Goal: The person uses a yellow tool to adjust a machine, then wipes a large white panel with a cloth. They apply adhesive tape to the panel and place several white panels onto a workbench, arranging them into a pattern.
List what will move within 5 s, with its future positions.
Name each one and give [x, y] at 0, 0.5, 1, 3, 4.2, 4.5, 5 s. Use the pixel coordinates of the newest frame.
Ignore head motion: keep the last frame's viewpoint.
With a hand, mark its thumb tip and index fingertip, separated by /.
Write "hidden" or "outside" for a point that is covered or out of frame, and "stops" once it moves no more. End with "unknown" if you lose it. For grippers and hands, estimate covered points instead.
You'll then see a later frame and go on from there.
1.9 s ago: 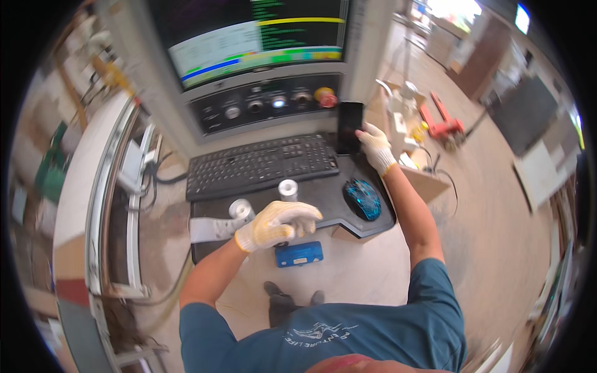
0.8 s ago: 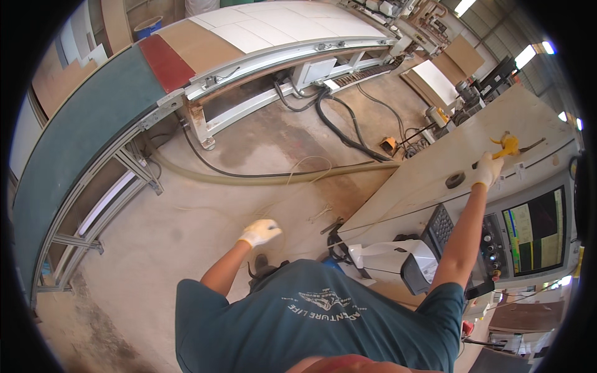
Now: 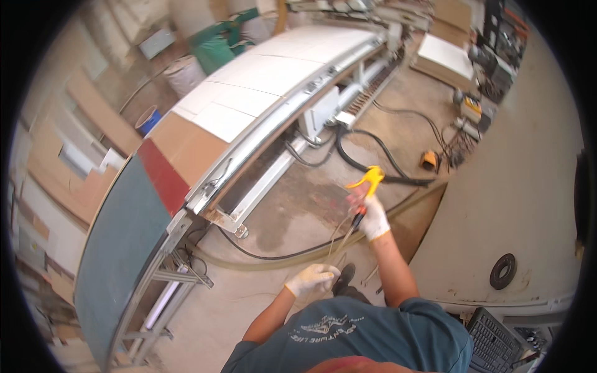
yellow air blow gun with hose: [371, 179] [426, 190] [423, 145] [422, 55] [390, 41] [388, 44] [363, 49]
left hand: [331, 271]/[336, 267] [300, 203]/[300, 202] [331, 176]/[329, 183] [388, 70]/[389, 73] [419, 91]/[419, 95] [418, 94]/[419, 98] [426, 92]/[426, 93]
right hand: [361, 195]/[360, 182] [417, 204]/[417, 204] [419, 159]/[418, 159] [427, 62]/[426, 63] [392, 46]/[392, 47] [390, 49]/[390, 50] [366, 54]/[366, 55]

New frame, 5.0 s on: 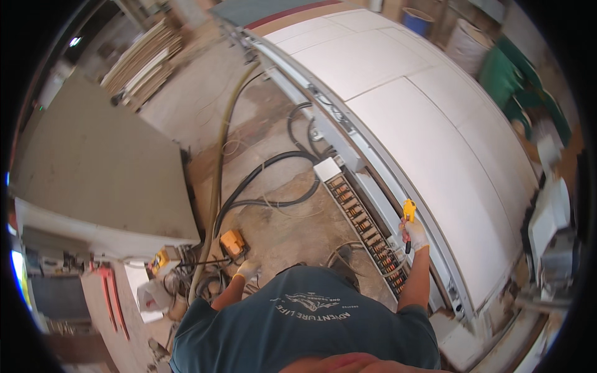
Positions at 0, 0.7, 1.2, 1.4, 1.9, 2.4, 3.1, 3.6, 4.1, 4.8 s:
yellow air blow gun with hose: [409, 211] [345, 192] [342, 225] [351, 231] [376, 313] [371, 357] outside outside outside outside
left hand: [261, 266]/[262, 268] [185, 264]/[175, 264] [161, 246]/[160, 248] [167, 222]/[166, 223] [282, 301]/[290, 291] [251, 266]/[251, 256] [303, 274]/[306, 260] [324, 310]/[323, 299] [360, 361]/[352, 361] [325, 356]/[322, 347]
right hand: [404, 222]/[402, 220] [335, 199]/[334, 203] [330, 226]/[331, 225] [339, 233]/[339, 232] [364, 305]/[367, 302] [361, 353]/[362, 351] outside outside outside outside

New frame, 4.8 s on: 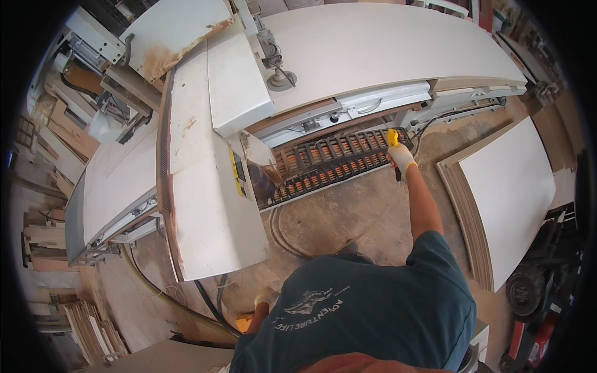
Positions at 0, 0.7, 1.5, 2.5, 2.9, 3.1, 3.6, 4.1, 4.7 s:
yellow air blow gun with hose: [393, 139] [319, 126] [353, 104] [347, 110] [319, 112] [303, 116] [269, 132] [334, 121] [303, 140]
left hand: [280, 292]/[275, 291] [284, 278]/[280, 284] [232, 288]/[217, 295] [232, 247]/[224, 248] [232, 244]/[223, 246] [235, 246]/[224, 247] [237, 248]/[225, 251] [233, 252]/[222, 256] [239, 265]/[225, 264]
right hand: [387, 151]/[386, 151] [325, 133]/[324, 136] [348, 108]/[347, 108] [340, 112]/[337, 117] [313, 117]/[313, 122] [297, 122]/[297, 126] [268, 140]/[268, 141] [326, 125]/[323, 130] [306, 146]/[304, 147]

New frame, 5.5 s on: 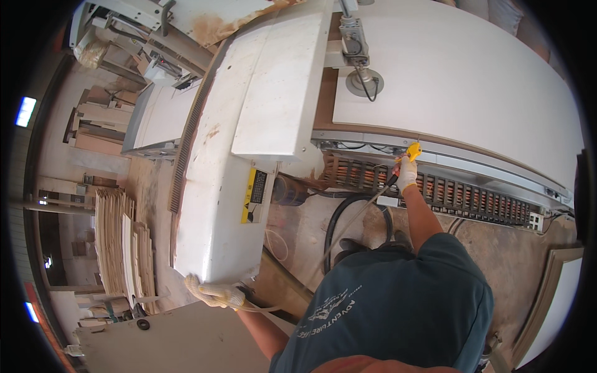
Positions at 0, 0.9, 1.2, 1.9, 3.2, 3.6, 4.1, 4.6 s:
yellow air blow gun with hose: [412, 152] [357, 142] [338, 159] [340, 140] [364, 135] [358, 146] [341, 157] [323, 101]
right hand: [403, 155]/[401, 154] [348, 148]/[347, 147] [331, 161]/[330, 162] [332, 147]/[330, 145] [356, 140]/[355, 140] [352, 152]/[351, 153] [340, 162]/[342, 162] [319, 113]/[328, 111]

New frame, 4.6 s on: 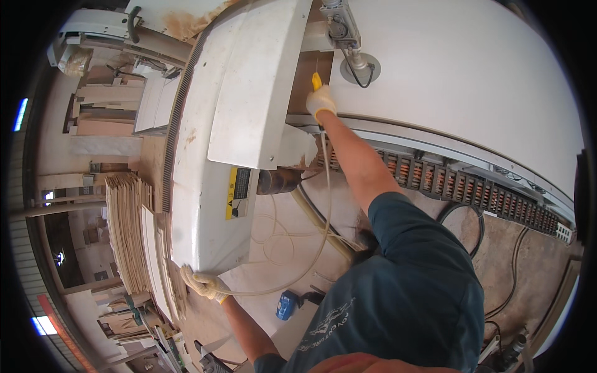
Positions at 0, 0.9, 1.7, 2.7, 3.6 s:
yellow air blow gun with hose: [316, 82] [362, 118] outside hidden hidden
left hand: [193, 275]/[188, 267] [313, 298]/[308, 290] outside [413, 309]/[407, 303] [552, 247]/[551, 249]
right hand: [311, 95]/[322, 92] [377, 141]/[384, 139] [292, 345]/[263, 330] [491, 316]/[489, 318] [530, 331]/[529, 330]

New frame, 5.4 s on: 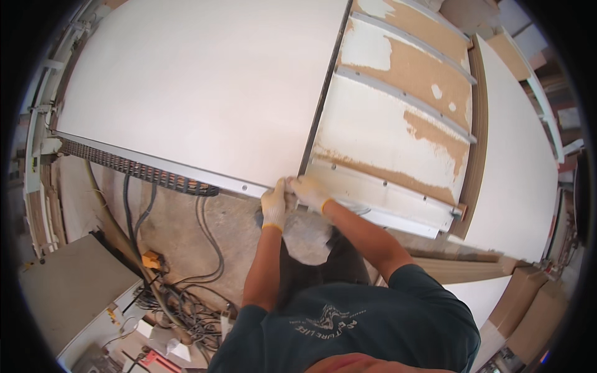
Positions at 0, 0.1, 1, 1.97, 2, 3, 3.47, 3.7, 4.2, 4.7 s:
large white panel: [191, 84] [193, 85] [213, 87] [117, 94] [117, 94] [88, 91] [67, 94] [67, 92] [87, 89] [42, 133]
left hand: [282, 179]/[290, 189] [282, 180]/[287, 192] [286, 183]/[293, 194] [148, 229]/[155, 229] [147, 234]/[153, 234] [77, 173]/[80, 175] [77, 128]/[77, 133] [77, 127]/[78, 133] [70, 149]/[74, 153] [64, 231]/[66, 232]
right hand: [290, 179]/[294, 188] [291, 181]/[295, 188] [295, 183]/[297, 188] [192, 185]/[202, 183] [179, 185]/[188, 185] [118, 125]/[116, 130] [124, 135]/[120, 143] [125, 137]/[118, 145] [110, 120]/[112, 129] [57, 181]/[58, 181]

